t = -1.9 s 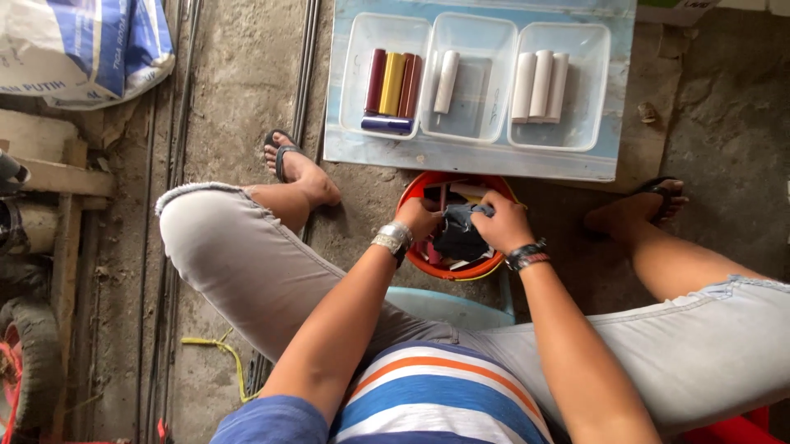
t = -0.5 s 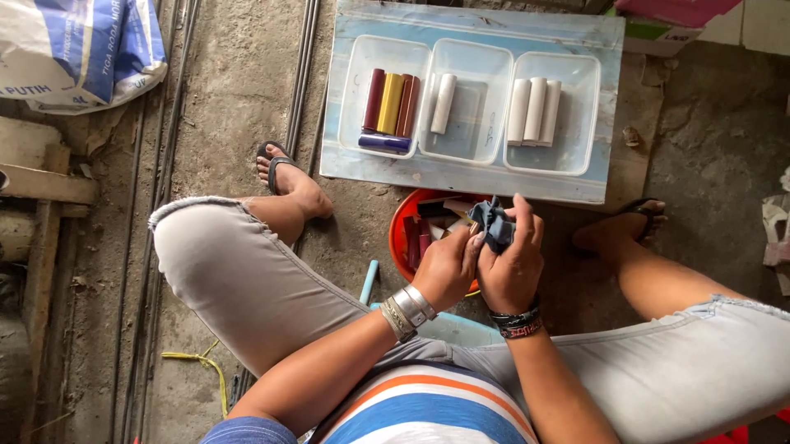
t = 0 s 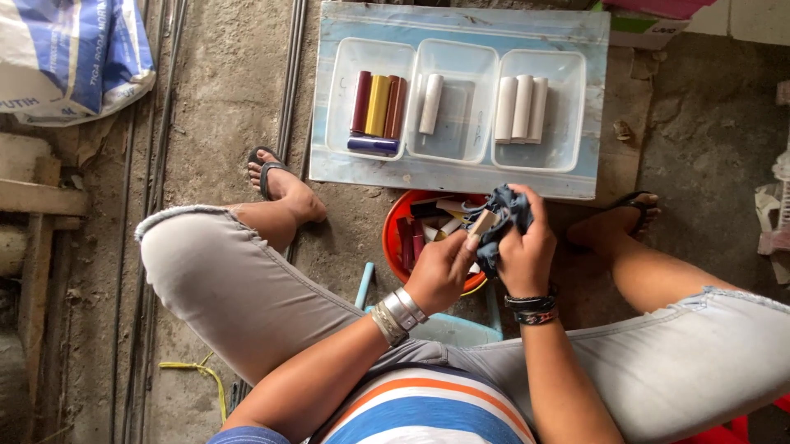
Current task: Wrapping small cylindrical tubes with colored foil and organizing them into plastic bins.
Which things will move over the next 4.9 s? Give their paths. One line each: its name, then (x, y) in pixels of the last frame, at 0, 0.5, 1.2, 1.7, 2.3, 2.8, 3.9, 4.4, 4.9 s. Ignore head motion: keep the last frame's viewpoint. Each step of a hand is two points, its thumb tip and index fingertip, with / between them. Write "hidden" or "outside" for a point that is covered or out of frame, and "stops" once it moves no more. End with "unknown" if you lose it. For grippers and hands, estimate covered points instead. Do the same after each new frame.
dark blue-gray cloth rag: (504, 220) (484, 228) (498, 230) (485, 220) (497, 228) (464, 234) (446, 227) (457, 232) (450, 226)
glossy dark red tube: (479, 227) (472, 230) (476, 226) (464, 235) (475, 240) (450, 225) (437, 212) (444, 215) (433, 221)
left hand: (472, 241)/(470, 260) (465, 239)/(465, 259) (467, 238)/(464, 253) (459, 235)/(466, 247) (469, 242)/(473, 248) (457, 221)/(469, 228) (423, 197)/(452, 193) (440, 207)/(456, 194) (430, 205)/(442, 186)
right hand: (513, 214)/(513, 184) (502, 213)/(500, 195) (511, 228)/(531, 205) (471, 222)/(480, 202) (481, 224)/(496, 201) (456, 248)/(461, 225) (432, 247)/(431, 227) (440, 241)/(450, 218) (436, 238)/(443, 218)

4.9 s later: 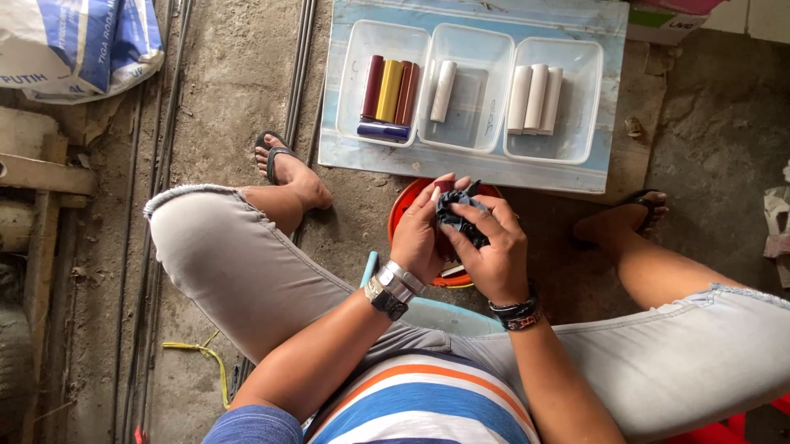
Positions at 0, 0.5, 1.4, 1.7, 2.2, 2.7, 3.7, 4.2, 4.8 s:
dark blue-gray cloth rag: (460, 213) (456, 247) (481, 224) (496, 221) (511, 210) (474, 218) (466, 262) (459, 244) (487, 221)
glossy dark red tube: (442, 210) (436, 204) (461, 218) (465, 222) (469, 230) (456, 224) (454, 216) (452, 208) (459, 230)
left hand: (439, 194)/(452, 175) (430, 184)/(443, 168) (462, 201)/(472, 193) (478, 210)/(484, 195) (466, 198)/(491, 207) (455, 201)/(465, 216) (454, 200)/(460, 182) (447, 193)/(459, 175) (458, 201)/(473, 186)
right hand: (445, 225)/(453, 206) (441, 262)/(440, 240) (468, 224)/(480, 203) (479, 216)/(496, 199) (503, 204)/(520, 191) (467, 223)/(468, 207) (449, 273)/(443, 254) (448, 245)/(454, 226) (469, 214)/(489, 205)

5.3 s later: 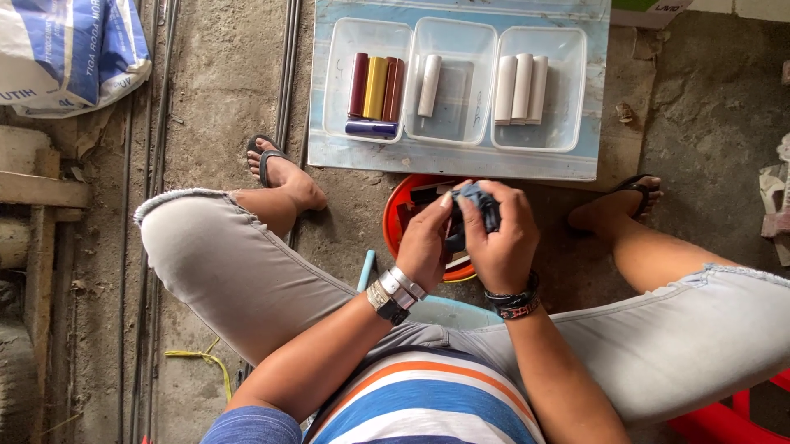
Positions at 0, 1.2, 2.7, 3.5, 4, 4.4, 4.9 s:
dark blue-gray cloth rag: (478, 207) (450, 253) (487, 213) (456, 242) (458, 254) (472, 228) (491, 216)
glossy dark red tube: (451, 222) (437, 201) (453, 229) (438, 203) (443, 205) (450, 225) (454, 236)
left hand: (451, 194)/(462, 181) (434, 184)/(440, 169) (465, 202)/(473, 190) (436, 184)/(441, 168) (437, 188)/(444, 188) (451, 197)/(459, 203) (461, 202)/(472, 206)
right hand: (465, 197)/(483, 186) (439, 259)/(428, 240) (476, 206)/(492, 187) (446, 247)/(444, 222) (448, 259)/(440, 236) (466, 235)/(467, 210) (481, 209)/(492, 194)

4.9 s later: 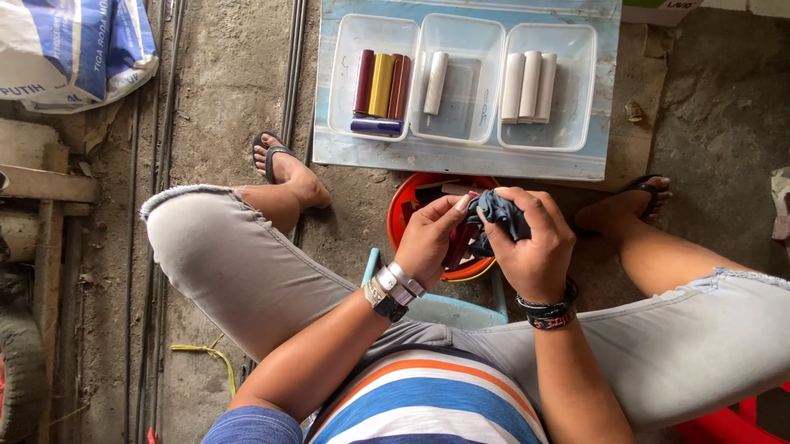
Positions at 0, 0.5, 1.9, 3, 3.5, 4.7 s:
dark blue-gray cloth rag: (497, 215) (500, 215) (490, 215) (455, 259) (455, 243) (483, 210)
glossy dark red tube: (459, 234) (473, 227) (461, 227) (447, 207) (446, 201) (454, 230)
left hand: (467, 200)/(478, 205) (475, 223)/(485, 220) (462, 203)/(472, 211) (445, 187)/(456, 167) (445, 192)/(451, 165) (455, 194)/(467, 185)
right hand: (487, 208)/(499, 193) (493, 208)/(500, 190) (486, 218)/(491, 193) (445, 264)/(437, 241) (446, 247)/(443, 220) (470, 205)/(483, 190)

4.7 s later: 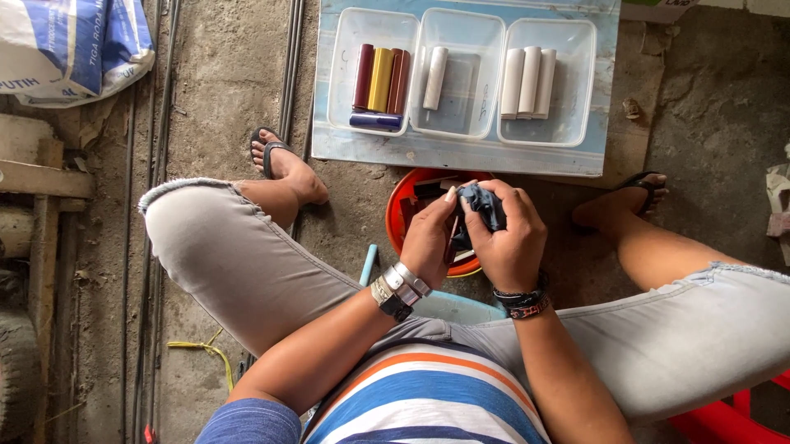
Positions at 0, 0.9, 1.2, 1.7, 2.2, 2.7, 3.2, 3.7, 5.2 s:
dark blue-gray cloth rag: (483, 206) (453, 238) (452, 245) (453, 241) (457, 234) (482, 216) (486, 212) (457, 237) (494, 206)
glossy dark red tube: (453, 226) (442, 202) (439, 201) (439, 198) (443, 198) (456, 230) (455, 231) (443, 198) (458, 231)
left hand: (454, 190)/(466, 181) (443, 182)/(445, 166) (439, 180)/(442, 164) (433, 176)/(438, 159) (436, 179)/(443, 163) (458, 190)/(468, 177) (463, 192)/(473, 178) (441, 184)/(444, 167) (460, 196)/(472, 182)
right hand: (469, 201)/(482, 186) (442, 242)/(440, 217) (439, 250)/(437, 220) (442, 248)/(439, 219) (449, 240)/(446, 214) (471, 217)/(473, 193) (477, 212)/(479, 189) (448, 243)/(444, 216) (480, 201)/(491, 184)

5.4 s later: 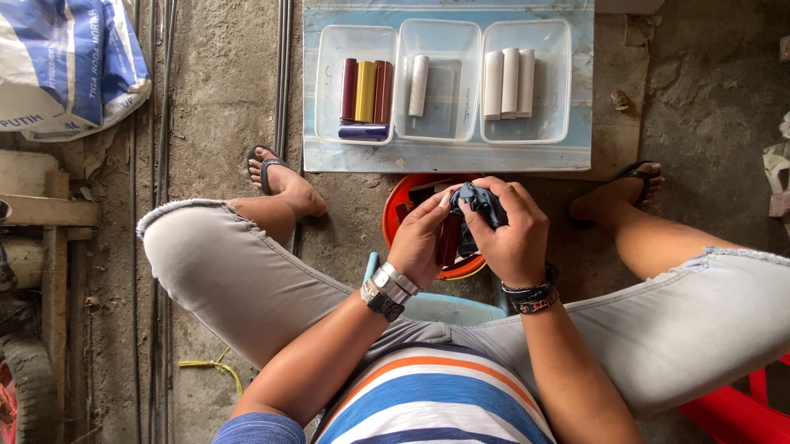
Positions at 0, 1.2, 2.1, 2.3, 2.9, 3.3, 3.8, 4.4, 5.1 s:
dark blue-gray cloth rag: (478, 207) (446, 246) (468, 211) (476, 212) (445, 233) (443, 246) (460, 220) (475, 211) (449, 233)
glossy dark red tube: (448, 233) (430, 202) (441, 226) (446, 230) (435, 202) (428, 202) (441, 215) (448, 230) (438, 203)
left hand: (448, 199)/(460, 183) (421, 182)/(431, 166) (443, 195)/(456, 185) (449, 200)/(459, 194) (429, 189)/(437, 176) (420, 179)/(427, 168) (440, 192)/(452, 182) (458, 204)/(466, 193) (435, 190)/(437, 174)
right hand: (464, 201)/(476, 185) (436, 251)/(428, 226) (455, 208)/(465, 192) (462, 202)/(477, 188) (437, 239)/(436, 211) (429, 255)/(425, 225) (446, 225)/(448, 201) (465, 203)/(477, 188) (439, 238)/(438, 212)

